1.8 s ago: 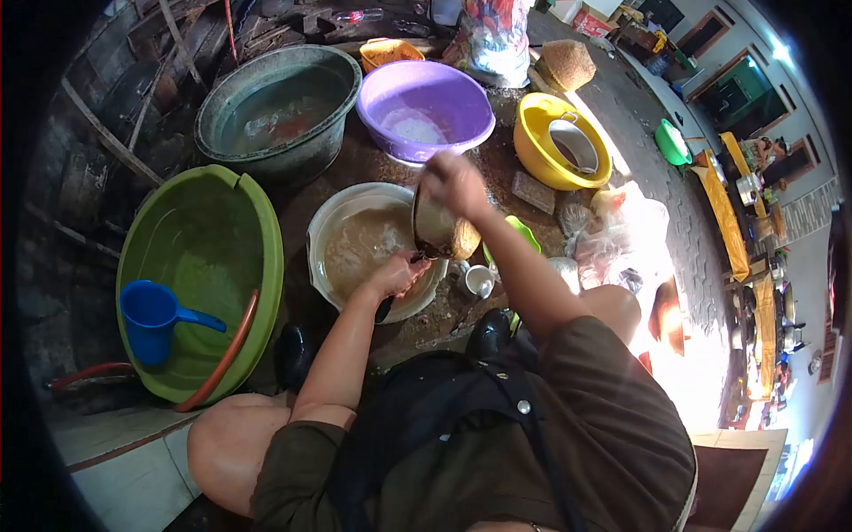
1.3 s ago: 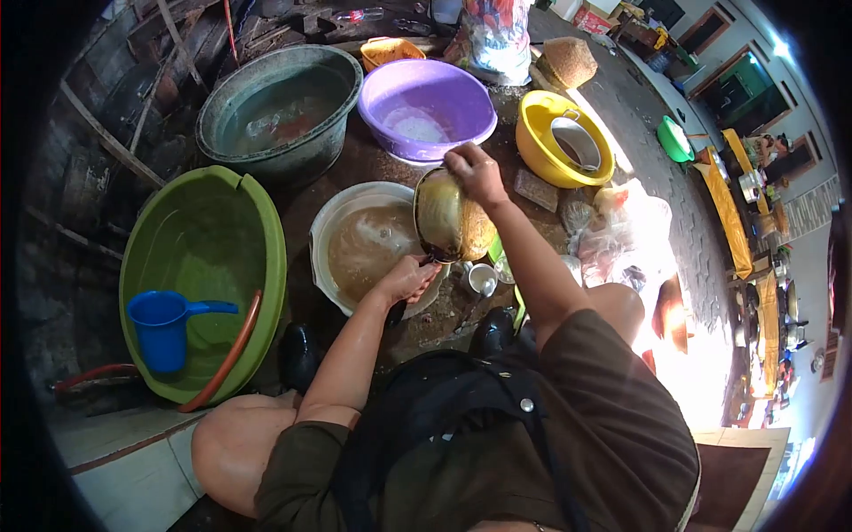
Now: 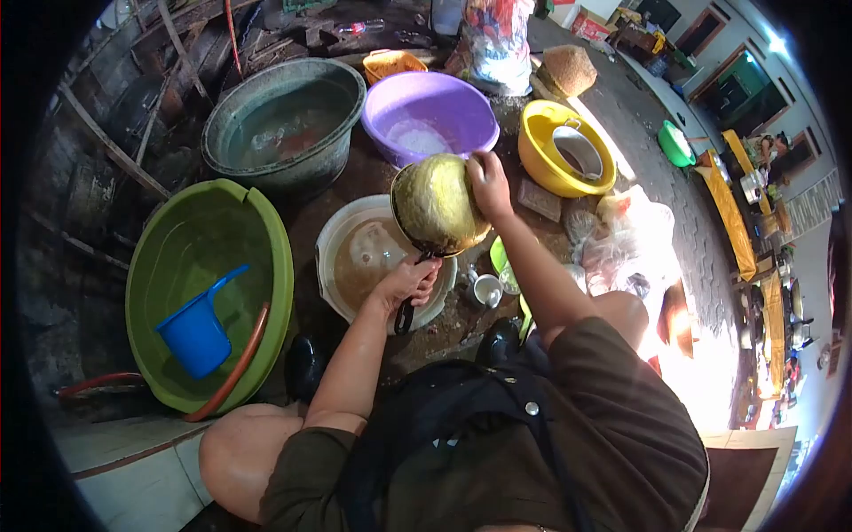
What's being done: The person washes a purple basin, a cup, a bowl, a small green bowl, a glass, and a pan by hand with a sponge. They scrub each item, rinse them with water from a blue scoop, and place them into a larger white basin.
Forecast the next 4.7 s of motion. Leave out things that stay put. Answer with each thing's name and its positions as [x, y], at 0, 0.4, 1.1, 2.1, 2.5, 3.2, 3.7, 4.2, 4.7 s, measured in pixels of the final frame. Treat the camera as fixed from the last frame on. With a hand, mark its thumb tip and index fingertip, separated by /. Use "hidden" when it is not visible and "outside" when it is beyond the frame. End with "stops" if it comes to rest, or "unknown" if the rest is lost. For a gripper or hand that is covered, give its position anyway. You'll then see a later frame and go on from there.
gold saucepan with black handle: [439, 205] [430, 211] [448, 219] [456, 200] [424, 204] [416, 175] [427, 180] [433, 191] [439, 199]
green and yellow scrubbing sponge: [473, 170] [438, 175] hidden hidden hidden hidden [416, 203] [432, 212] [456, 196]
left hand: [440, 262]/[428, 277] [440, 259]/[429, 276] [446, 262]/[444, 272] [431, 261]/[427, 256] [420, 262]/[414, 276] [422, 232]/[419, 240] [420, 246]/[416, 239] [412, 240]/[407, 225] [416, 247]/[413, 240]
right hand: [471, 162]/[476, 152] [436, 171]/[437, 157] [432, 165]/[434, 156] [459, 181]/[446, 183] [451, 189]/[450, 185] [452, 198]/[446, 206] [411, 210]/[414, 195] [437, 222]/[431, 206] [459, 214]/[449, 197]

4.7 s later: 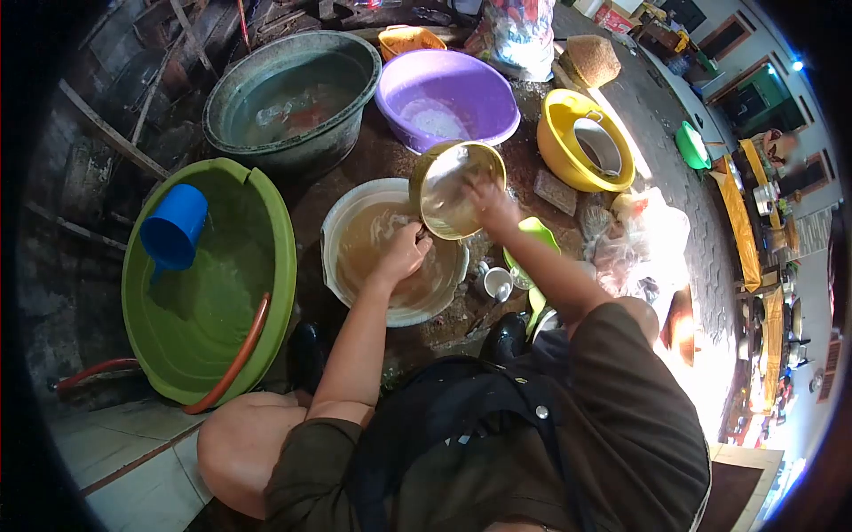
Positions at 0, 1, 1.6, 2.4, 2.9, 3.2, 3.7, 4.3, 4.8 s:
gold saucepan with black handle: [457, 189] [471, 199] [480, 195] [481, 200] [457, 206] [446, 196] [428, 180] [463, 190] [462, 211]
green and yellow scrubbing sponge: [474, 186] [469, 172] [416, 193] [495, 171] [460, 165] [449, 168] [424, 174] [420, 204] [457, 214]
left hand: [429, 240]/[426, 232] [452, 249]/[445, 255] [454, 247]/[449, 264] [463, 247]/[459, 260] [426, 245]/[423, 255] [418, 233]/[417, 231] [410, 230]/[408, 232] [420, 239]/[416, 244] [423, 248]/[422, 250]
right hand: [477, 206]/[467, 186] [475, 187]/[471, 176] [418, 206]/[422, 191] [491, 170]/[506, 164] [476, 183]/[460, 173] [418, 222]/[418, 213] [425, 185]/[424, 165] [424, 223]/[413, 206] [463, 232]/[449, 214]

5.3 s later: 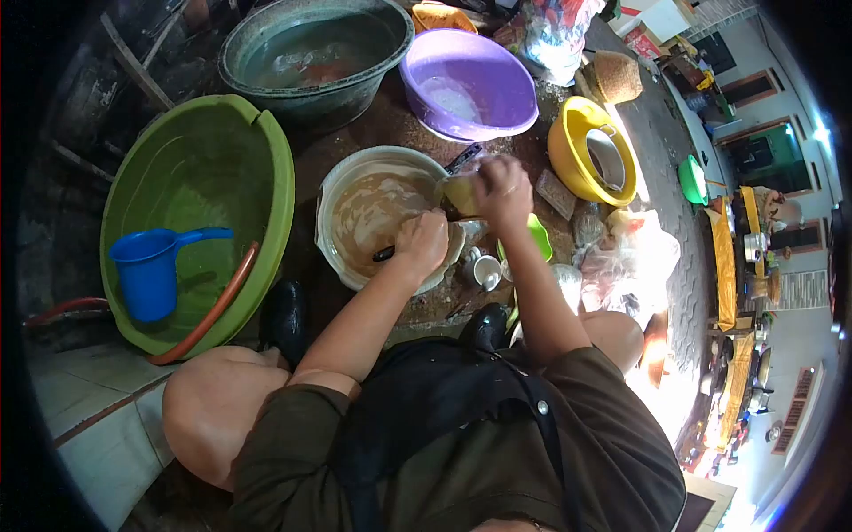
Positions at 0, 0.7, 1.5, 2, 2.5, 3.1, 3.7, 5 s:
gold saucepan with black handle: [466, 194] [487, 188] [505, 196] [523, 205] [494, 195] [483, 202] stops
white plastic basin: [386, 218] [386, 218] [386, 218] [386, 218] [386, 218] [392, 220] [399, 215] [308, 123]
green and yellow scrubbing sponge: [490, 170] [458, 180] [473, 191] hidden hidden hidden hidden [550, 339]
left hand: [444, 228]/[437, 229] [445, 226]/[435, 216] [461, 234]/[455, 216] [480, 238]/[482, 234] [490, 224]/[486, 232] [476, 261]/[478, 233] [451, 252]/[445, 251] [281, 113]/[275, 113]
right hand: [478, 178]/[486, 165] [455, 196]/[455, 183] [460, 217]/[456, 197] [565, 175]/[558, 181] [599, 312]/[590, 311] [562, 329]/[566, 325] [555, 340]/[561, 335] [562, 357]/[562, 354]

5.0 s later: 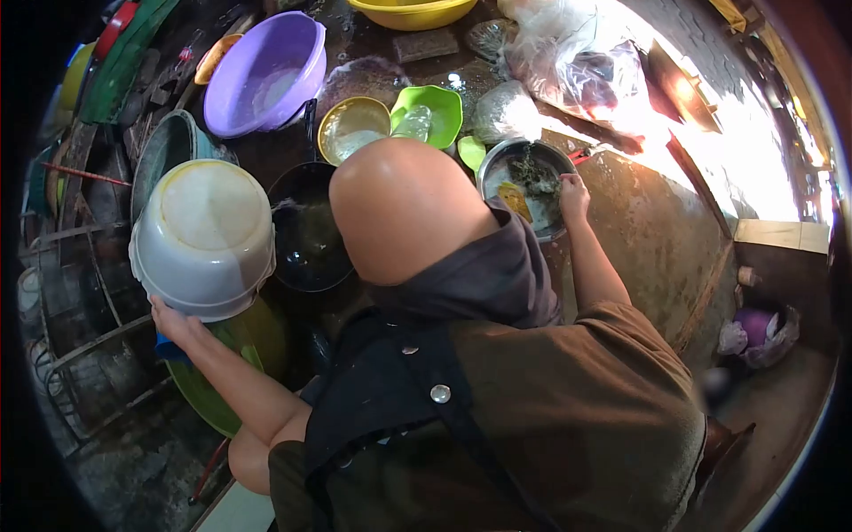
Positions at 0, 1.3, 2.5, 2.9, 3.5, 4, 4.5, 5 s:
white plastic basin: [204, 239] [291, 234] [292, 234] [293, 231] [295, 220] [255, 197] [240, 196] [309, 221]
green and yellow scrubbing sponge: [532, 173] [521, 177] [562, 159] [512, 185] [550, 167] [282, 103] [264, 238] [315, 193]
left hand: [154, 294]/[159, 289] [327, 295]/[320, 286] [261, 267]/[243, 256] [286, 280]/[266, 282] [252, 273]/[236, 268] [210, 261]/[186, 244] [209, 269]/[184, 254] [271, 277]/[254, 264]
right hand: [562, 181]/[561, 177] [541, 194]/[532, 167] [577, 151]/[571, 140] [508, 201]/[520, 171] [547, 169]/[542, 159] [293, 112]/[277, 98] [254, 246]/[255, 225] [319, 193]/[311, 191]

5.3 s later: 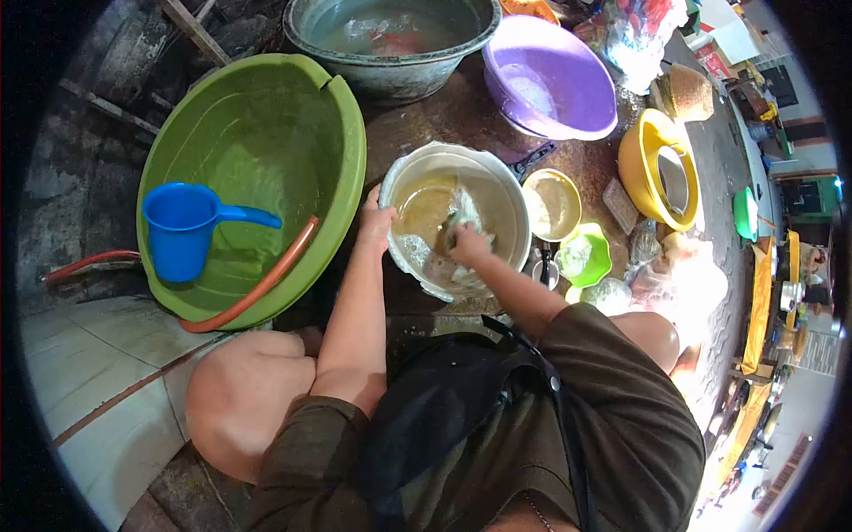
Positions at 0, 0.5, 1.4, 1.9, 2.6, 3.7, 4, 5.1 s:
white plastic basin: [455, 221] [461, 221] [460, 217] [461, 212] [460, 210] [510, 162] [512, 175] [466, 136]
green and yellow scrubbing sponge: [458, 229] [443, 158] [471, 197] [470, 157] [420, 215] [609, 191] [579, 116] [537, 183]
left hand: [397, 214]/[390, 183] [400, 218]/[397, 189] [401, 199]/[399, 169] [408, 188]/[414, 158] [413, 179]/[408, 159] [514, 147]/[502, 133] [522, 162]/[517, 155] [423, 114]/[432, 102]
right hand: [451, 249]/[451, 231] [431, 160]/[444, 152] [449, 218]/[469, 202] [472, 189]/[461, 176] [413, 238]/[414, 212] [580, 224]/[596, 170] [557, 123]/[577, 114] [521, 180]/[542, 152]

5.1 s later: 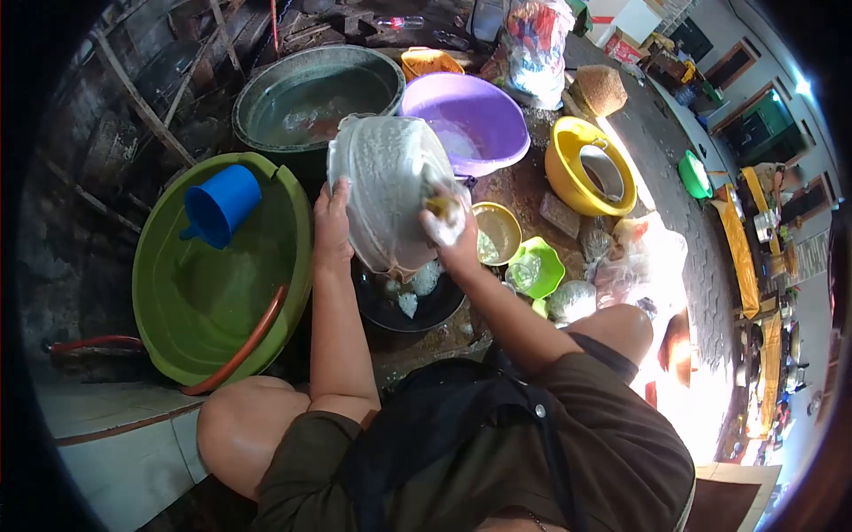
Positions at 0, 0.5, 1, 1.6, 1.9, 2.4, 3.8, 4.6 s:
white plastic basin: [393, 193] [438, 162] [547, 206] [539, 212] stops
green and yellow scrubbing sponge: [441, 207] [497, 216] [509, 240] [520, 263] [450, 256] [376, 298] [435, 258] [365, 299]
left hand: [344, 180]/[351, 170] [399, 168]/[407, 156] [541, 256]/[546, 248] [502, 240]/[515, 228] [367, 190]/[363, 172] [317, 220]/[302, 191] stops
right hand: [426, 208]/[438, 183] [473, 203]/[457, 195] [534, 251]/[526, 241] [529, 249]/[514, 243] [447, 252]/[446, 253] [386, 309]/[376, 284] [408, 269]/[429, 249] [373, 312]/[358, 294]

